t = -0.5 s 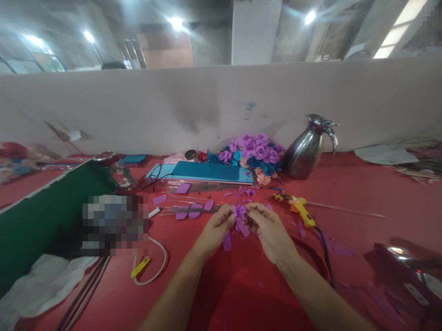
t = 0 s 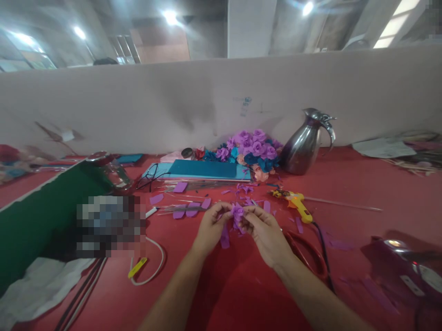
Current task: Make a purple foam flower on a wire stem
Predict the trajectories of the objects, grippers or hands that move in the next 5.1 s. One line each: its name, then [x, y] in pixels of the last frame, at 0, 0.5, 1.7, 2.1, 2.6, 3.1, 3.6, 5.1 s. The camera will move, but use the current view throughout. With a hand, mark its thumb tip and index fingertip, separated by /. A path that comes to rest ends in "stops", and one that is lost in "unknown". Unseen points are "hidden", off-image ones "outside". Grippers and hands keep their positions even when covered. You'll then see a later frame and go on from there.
right hand: [242, 211]/[242, 215] [240, 215]/[241, 211] [241, 215]/[240, 221] [240, 215]/[239, 215] [244, 218]/[242, 218] [244, 218]/[239, 220] [247, 217]/[240, 221] [241, 223]/[241, 218]

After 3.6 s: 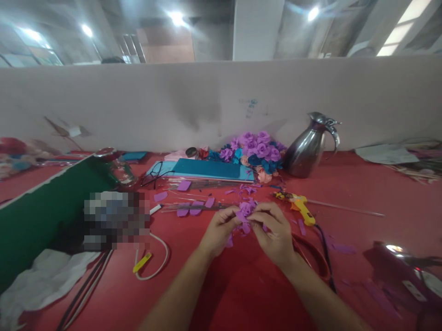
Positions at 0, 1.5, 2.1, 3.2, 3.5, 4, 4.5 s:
right hand: [253, 216]/[246, 220] [247, 222]/[248, 216] [247, 219]/[244, 218] [247, 223]/[240, 220] [249, 213]/[247, 212] [243, 216]/[244, 211] [244, 217]/[244, 211]

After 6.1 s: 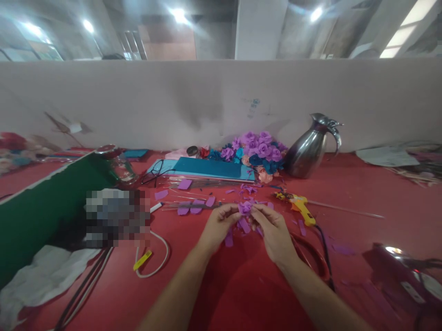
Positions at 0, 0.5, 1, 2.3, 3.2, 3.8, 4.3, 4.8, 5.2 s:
purple foam flower: [245, 209] [243, 208] [241, 208] [243, 211] [231, 203] [229, 199] [223, 195] stops
scissors with yellow and red handles: [295, 244] [295, 244] [295, 244] [295, 244] [295, 244] [283, 238] [272, 234] [255, 229] [257, 228]
left hand: [244, 212]/[248, 210] [241, 212]/[245, 211] [239, 210]/[243, 207] [244, 214]/[244, 213] [234, 208]/[232, 205] [232, 208]/[230, 203] [226, 204]/[222, 198] [226, 202]/[220, 200] [226, 203]/[221, 201]
right hand: [250, 208]/[246, 207] [249, 209]/[246, 208] [250, 208]/[248, 211] [251, 206]/[249, 215] [264, 232]/[259, 227] [299, 258]/[289, 232] unknown

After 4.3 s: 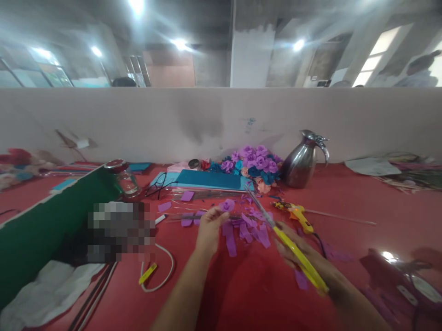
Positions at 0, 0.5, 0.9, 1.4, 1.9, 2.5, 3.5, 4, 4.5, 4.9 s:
purple foam flower: [227, 206] [227, 205] [228, 206] [229, 206] [228, 205] [225, 203] [222, 202] [225, 202] [229, 204] [242, 213]
scissors with yellow and red handles: [275, 243] [261, 236] [261, 237] [262, 236] [263, 236] [263, 235] [263, 235] [276, 237] [287, 245] [287, 245]
left hand: [231, 214]/[227, 209] [231, 213]/[225, 211] [231, 213]/[226, 212] [232, 214]/[227, 212] [231, 212]/[226, 209] [228, 210]/[223, 209] [225, 207]/[221, 204] [228, 211]/[223, 207] [233, 214]/[228, 211] [243, 222]/[240, 217]

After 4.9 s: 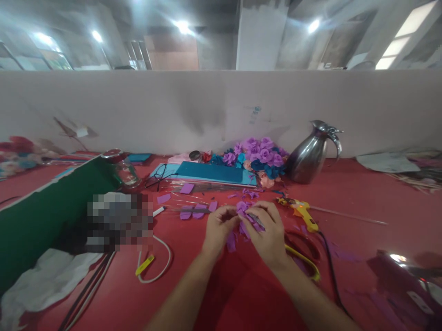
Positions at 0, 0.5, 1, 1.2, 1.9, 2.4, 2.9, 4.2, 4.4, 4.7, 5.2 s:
left hand: [243, 218]/[239, 213] [239, 220]/[239, 216] [238, 219]/[237, 216] [241, 219]/[238, 216] [242, 218]/[241, 214] [243, 219]/[241, 215] [242, 218]/[243, 210] [232, 213]/[231, 221] [227, 210]/[229, 214] [234, 216]/[240, 213] [233, 214]/[242, 218]
right hand: [246, 216]/[245, 213] [246, 221]/[243, 218] [244, 225]/[238, 222] [246, 222]/[244, 218] [248, 223]/[242, 221] [248, 223]/[243, 220] [241, 220]/[238, 219] [244, 219]/[242, 224] stops

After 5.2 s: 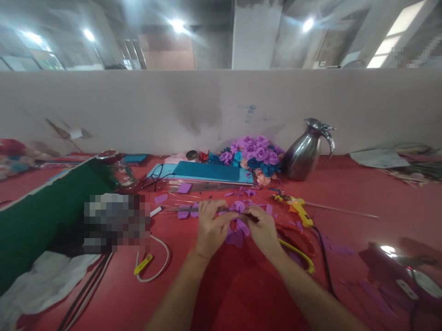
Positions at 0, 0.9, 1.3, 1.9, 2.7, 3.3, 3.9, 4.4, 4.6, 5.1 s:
left hand: [229, 212]/[238, 215] [226, 209]/[233, 213] [224, 207]/[229, 208] [230, 212]/[230, 217] [236, 218]/[237, 222] [231, 209]/[230, 217] [230, 211]/[231, 216] [229, 212]/[231, 216] [230, 212]/[231, 220] [236, 218]/[235, 225]

